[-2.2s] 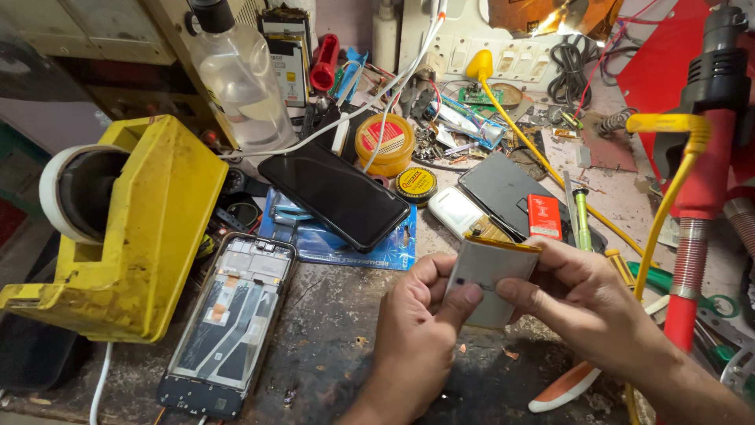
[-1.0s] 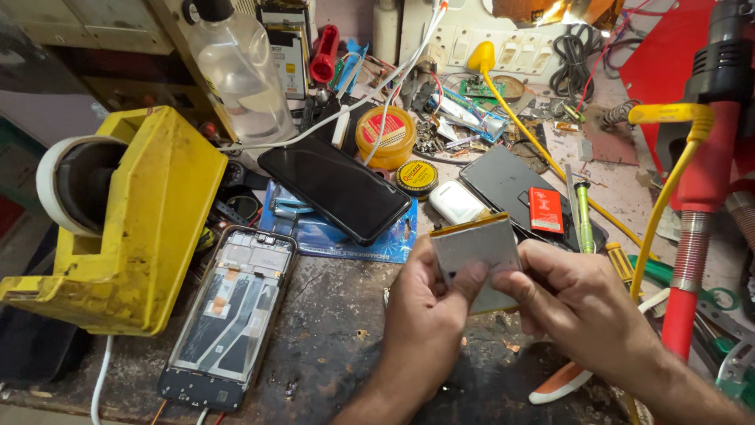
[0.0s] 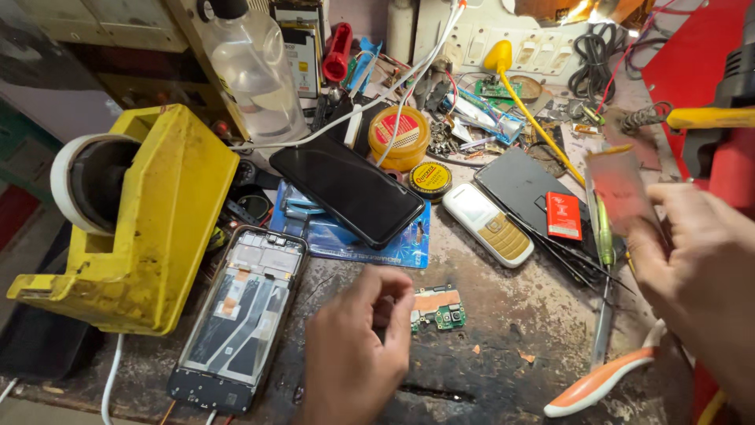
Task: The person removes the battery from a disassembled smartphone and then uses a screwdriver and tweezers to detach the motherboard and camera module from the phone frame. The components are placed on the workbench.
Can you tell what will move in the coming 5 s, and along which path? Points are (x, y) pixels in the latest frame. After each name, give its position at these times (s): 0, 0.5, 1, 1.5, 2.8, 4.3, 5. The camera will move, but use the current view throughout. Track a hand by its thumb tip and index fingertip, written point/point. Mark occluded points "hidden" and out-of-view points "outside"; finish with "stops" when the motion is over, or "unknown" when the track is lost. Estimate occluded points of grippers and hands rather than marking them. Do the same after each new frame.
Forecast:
flat silver phone battery with yellow edge: (622, 195) (604, 219) stops
green phone motherboard with copper shield: (435, 309) (426, 309) (427, 310) (421, 307) (417, 281) (446, 298) (445, 298)
left hand: (408, 298)/(400, 283) (405, 337)/(399, 292) (425, 368)/(425, 274) (436, 331)/(434, 256) (389, 289)/(395, 252) (420, 303)/(431, 267) (422, 315)/(430, 267)
right hand: (634, 223)/(641, 204) (593, 232)/(614, 220) (536, 272)/(552, 249) (517, 316)/(507, 285) (521, 310)/(511, 294) (492, 329)/(493, 301) (494, 326)/(492, 300)

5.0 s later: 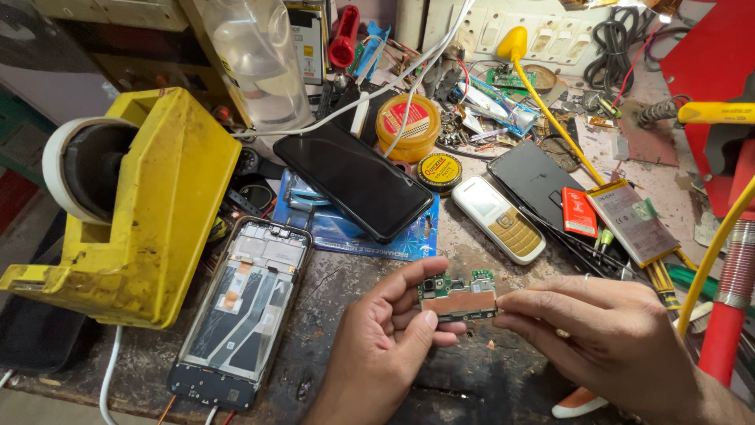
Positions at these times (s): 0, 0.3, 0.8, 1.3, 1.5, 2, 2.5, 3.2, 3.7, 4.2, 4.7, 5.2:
left hand: (433, 314)/(441, 264) (432, 315)/(442, 265) (430, 317)/(421, 252) (430, 316)/(422, 256) (430, 317)/(424, 257) (428, 317)/(425, 257) (429, 317)/(426, 258) (430, 320)/(428, 262) stops

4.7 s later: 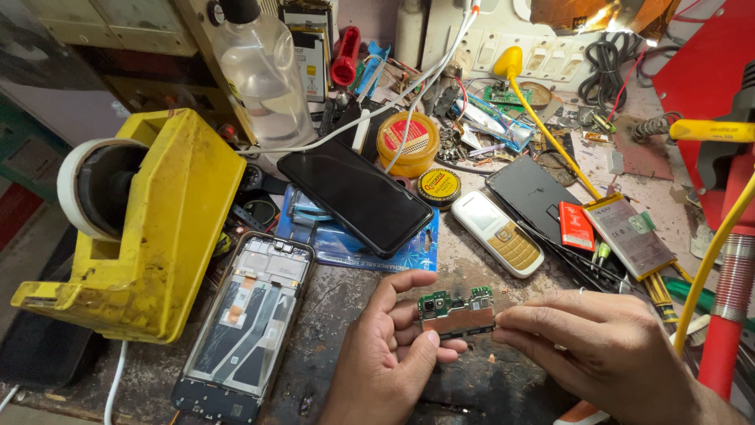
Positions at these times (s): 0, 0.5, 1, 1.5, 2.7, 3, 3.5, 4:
green phone motherboard with copper shield: (457, 314) (457, 313) (455, 313) (455, 313) (456, 315) (457, 314) (444, 305) (447, 311)
left hand: (432, 335)/(431, 279) (431, 334)/(431, 278) (430, 334)/(431, 280) (430, 334)/(432, 279) (428, 337)/(436, 282) (427, 338)/(436, 287) (415, 326)/(423, 282) (422, 333)/(429, 282)
right hand: (507, 347)/(506, 318) (508, 347)/(506, 318) (509, 347)/(507, 318) (508, 345)/(506, 316) (512, 346)/(504, 320) (509, 345)/(504, 317) (506, 346)/(497, 325) (495, 367)/(500, 342)

